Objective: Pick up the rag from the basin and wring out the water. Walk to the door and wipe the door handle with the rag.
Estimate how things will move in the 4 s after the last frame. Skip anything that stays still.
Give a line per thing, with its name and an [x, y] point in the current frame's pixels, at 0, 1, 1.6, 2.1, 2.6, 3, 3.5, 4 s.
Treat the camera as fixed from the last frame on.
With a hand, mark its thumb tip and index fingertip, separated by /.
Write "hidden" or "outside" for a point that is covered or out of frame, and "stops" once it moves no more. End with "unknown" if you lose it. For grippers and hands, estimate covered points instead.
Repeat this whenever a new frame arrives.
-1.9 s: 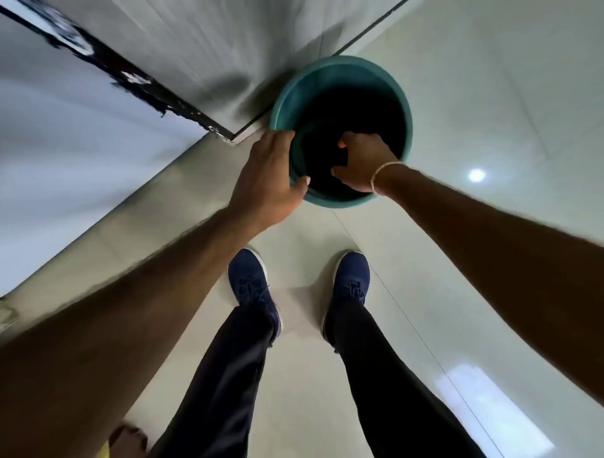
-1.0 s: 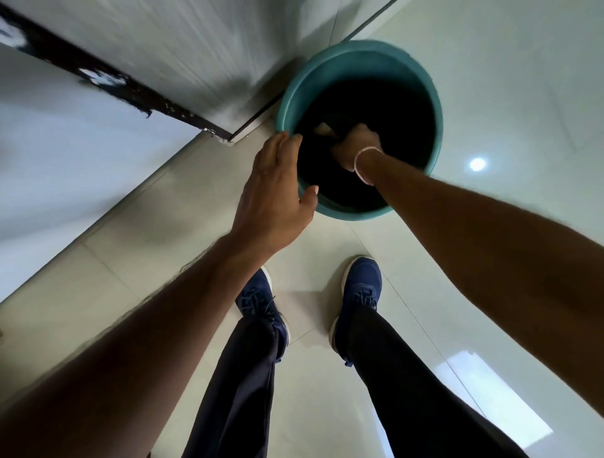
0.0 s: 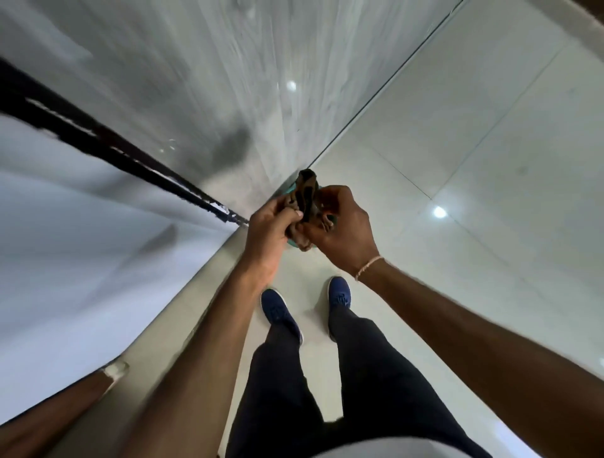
brown rag: [308, 208] [266, 192] [214, 251] outside outside outside outside outside
left hand: [301, 215]/[308, 204] [258, 201]/[259, 183] [178, 264]/[201, 248] outside outside outside outside outside
right hand: [302, 224]/[321, 195] [280, 212]/[285, 192] [229, 230]/[228, 239] outside outside outside outside outside

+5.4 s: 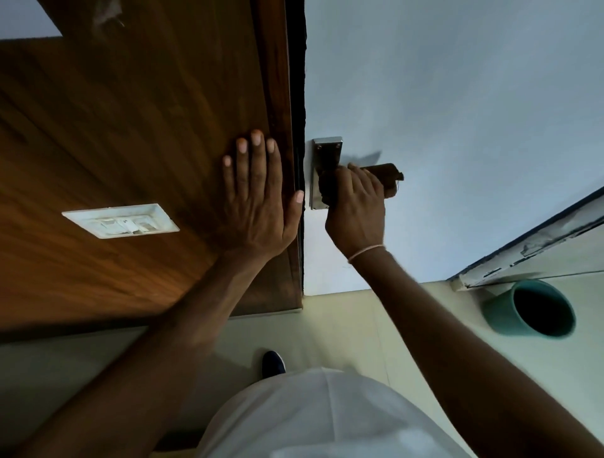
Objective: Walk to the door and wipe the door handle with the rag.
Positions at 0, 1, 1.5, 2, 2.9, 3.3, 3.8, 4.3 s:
brown rag: [370, 179] [368, 184] [380, 189] [386, 187] [342, 184] [344, 184] [346, 183] [374, 182]
right hand: [343, 198]/[336, 180] [345, 200]/[341, 174] [367, 204]/[361, 175] [356, 207]/[366, 174] [335, 190]/[338, 169] [330, 188]/[338, 167] [342, 187]/[345, 171] [367, 187]/[367, 181]

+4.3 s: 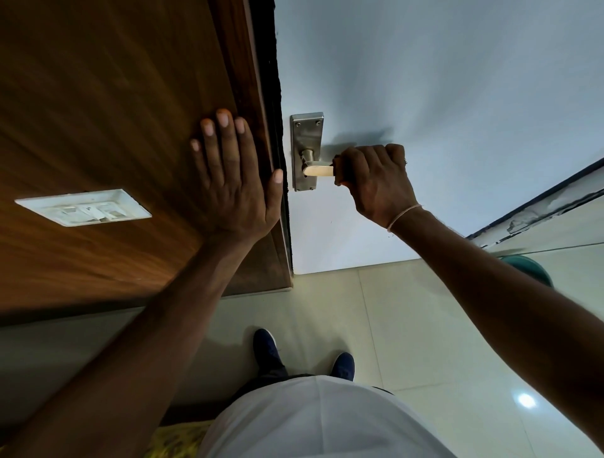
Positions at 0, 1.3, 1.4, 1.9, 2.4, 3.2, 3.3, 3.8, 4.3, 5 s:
brown rag: [359, 162] [315, 184] [325, 185] [312, 178] [313, 180] [362, 174] [368, 174] [374, 166] [337, 160] [360, 187]
right hand: [352, 167]/[352, 161] [316, 186]/[313, 168] [330, 193]/[334, 171] [315, 187]/[310, 181] [317, 183]/[315, 174] [362, 173]/[361, 165] [365, 174]/[365, 163] [367, 178]/[372, 162] [342, 173]/[332, 157] [401, 178]/[354, 181]

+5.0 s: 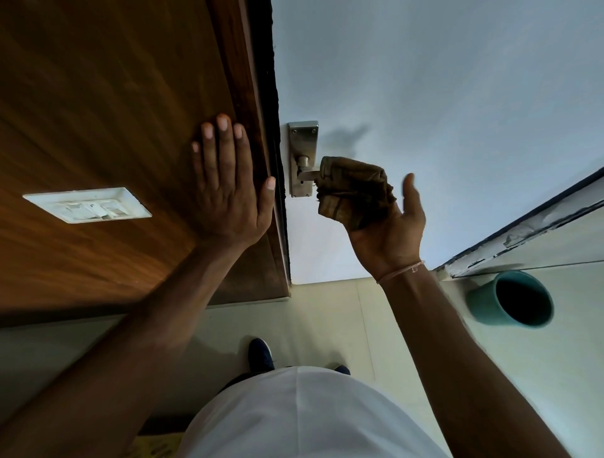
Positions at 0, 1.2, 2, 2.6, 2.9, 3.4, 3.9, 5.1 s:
brown rag: [353, 192] [327, 205] [330, 197] [320, 168] [313, 166] [307, 167] [304, 170] [315, 170]
left hand: [265, 175]/[228, 128] [303, 200]/[289, 159] [292, 185]/[284, 183] [267, 183]/[234, 139] [266, 183]/[234, 139] [260, 180]/[233, 138] [262, 180]/[234, 137] [269, 176]/[233, 136]
right hand: [392, 184]/[347, 186] [344, 189]/[339, 184] [342, 191]/[336, 183] [304, 199]/[304, 166] [302, 176]/[298, 161] [302, 173]/[294, 165] [302, 171]/[306, 157] [314, 176]/[317, 161]

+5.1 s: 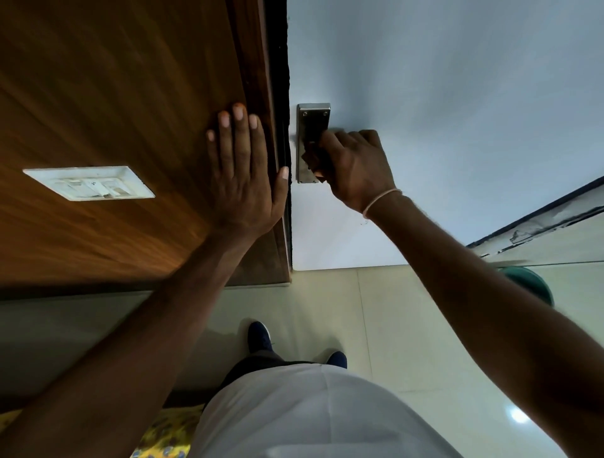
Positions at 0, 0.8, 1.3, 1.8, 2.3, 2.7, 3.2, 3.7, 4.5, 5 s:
brown rag: [323, 157] [348, 173] [353, 167] [354, 168] [334, 165] [328, 168] [369, 165] [309, 159] [320, 158] [359, 160]
right hand: [322, 163]/[326, 147] [372, 165]/[347, 167] [349, 174]/[349, 162] [352, 183]/[349, 159] [336, 178]/[335, 153] [324, 182]/[323, 166] [354, 183]/[354, 164] [321, 168]/[318, 142] [333, 164]/[334, 138] [370, 167]/[371, 157]

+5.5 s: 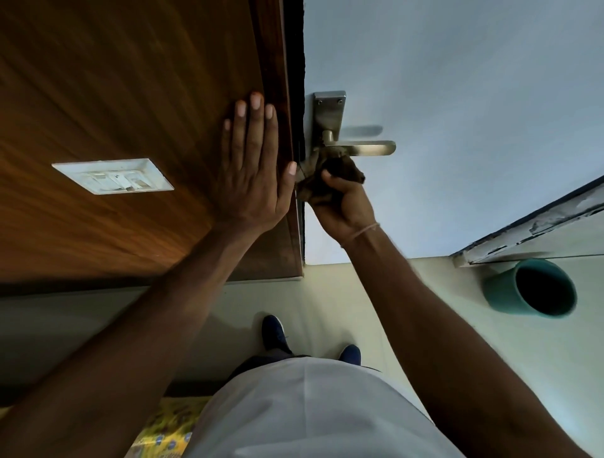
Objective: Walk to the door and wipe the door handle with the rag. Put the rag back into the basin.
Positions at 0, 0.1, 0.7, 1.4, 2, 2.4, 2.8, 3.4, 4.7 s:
brown rag: [329, 175] [328, 158] [377, 153] [356, 153] [395, 172] [382, 192] [466, 239] outside [572, 291]
left hand: [285, 157]/[257, 108] [287, 157]/[259, 108] [288, 156]/[258, 108] [289, 156]/[258, 108] [299, 158]/[260, 109] [346, 178]/[346, 139] [466, 221]/[450, 230] outside [564, 281]/[555, 271]
right hand: [321, 181]/[316, 164] [319, 169]/[316, 151] [370, 160]/[396, 148] [355, 159]/[370, 156] [390, 173]/[401, 166] [390, 200]/[381, 185] [475, 246]/[464, 236] outside [579, 295]/[578, 293]

